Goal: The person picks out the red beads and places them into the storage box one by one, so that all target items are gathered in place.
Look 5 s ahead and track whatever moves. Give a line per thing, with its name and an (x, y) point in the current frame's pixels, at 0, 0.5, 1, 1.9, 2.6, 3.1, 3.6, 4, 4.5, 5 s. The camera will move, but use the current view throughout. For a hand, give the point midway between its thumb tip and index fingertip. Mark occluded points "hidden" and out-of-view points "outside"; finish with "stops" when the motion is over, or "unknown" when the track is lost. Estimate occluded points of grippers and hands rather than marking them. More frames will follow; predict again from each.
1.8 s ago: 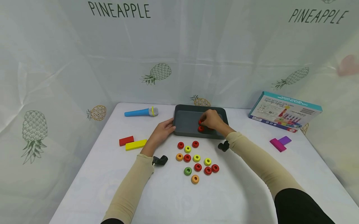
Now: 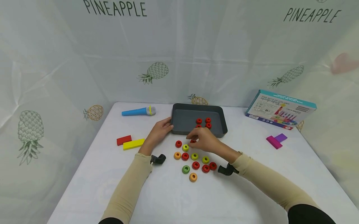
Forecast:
red bead: (185, 156) (185, 156) (185, 157) (185, 157) (186, 152) (187, 148) (188, 142) (188, 138) (187, 133) (188, 129)
right hand: (188, 144) (186, 154) (185, 158) (184, 159) (186, 155) (187, 151) (187, 145) (187, 140) (187, 135) (188, 131)

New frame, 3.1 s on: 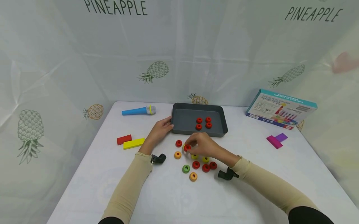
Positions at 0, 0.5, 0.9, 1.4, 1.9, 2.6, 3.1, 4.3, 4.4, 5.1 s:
red bead: (187, 147) (188, 142) (188, 138) (187, 133) (188, 128) (190, 124) stops
right hand: (187, 150) (188, 144) (188, 140) (187, 135) (188, 131) (190, 125) stops

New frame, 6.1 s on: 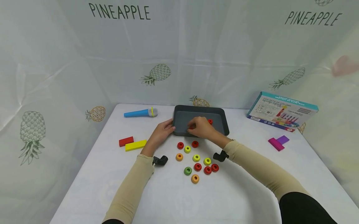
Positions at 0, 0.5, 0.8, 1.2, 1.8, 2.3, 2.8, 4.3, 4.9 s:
red bead: (180, 146) (180, 146) (180, 146) (180, 146) (180, 146) (180, 145) (180, 145) (184, 139) (185, 133)
right hand: (189, 129) (185, 134) (182, 137) (180, 141) (179, 144) (179, 146) (179, 146) (183, 140) (186, 135)

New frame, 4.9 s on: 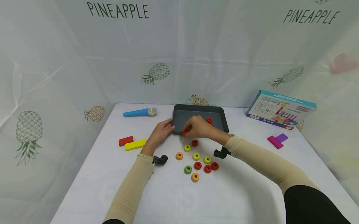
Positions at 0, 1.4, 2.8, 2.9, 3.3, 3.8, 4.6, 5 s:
red bead: (185, 133) (190, 119) (192, 120) stops
right hand: (185, 134) (190, 119) (192, 120) (192, 120) (192, 120) (191, 120) (190, 126) (191, 135)

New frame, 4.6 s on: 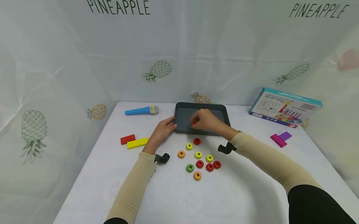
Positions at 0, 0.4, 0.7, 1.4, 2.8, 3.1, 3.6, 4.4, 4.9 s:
red bead: (200, 164) (200, 164) (200, 164) (200, 164) (200, 164) (199, 164) (200, 163) (201, 154) (201, 145)
right hand: (192, 125) (193, 133) (195, 139) (200, 154) (200, 168) (199, 167) (199, 168) (201, 158) (202, 148)

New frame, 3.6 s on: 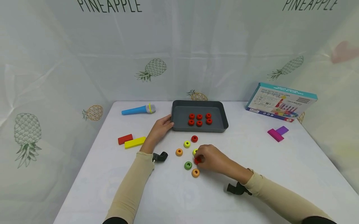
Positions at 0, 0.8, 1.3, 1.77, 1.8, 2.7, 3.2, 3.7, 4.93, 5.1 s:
red bead: (197, 161) (198, 152) (199, 143) (198, 133) (198, 132) (199, 119) (199, 115) (200, 113) stops
right hand: (197, 165) (198, 156) (199, 146) (199, 136) (199, 135) (199, 119) (199, 116) (200, 112) (203, 112) (204, 112)

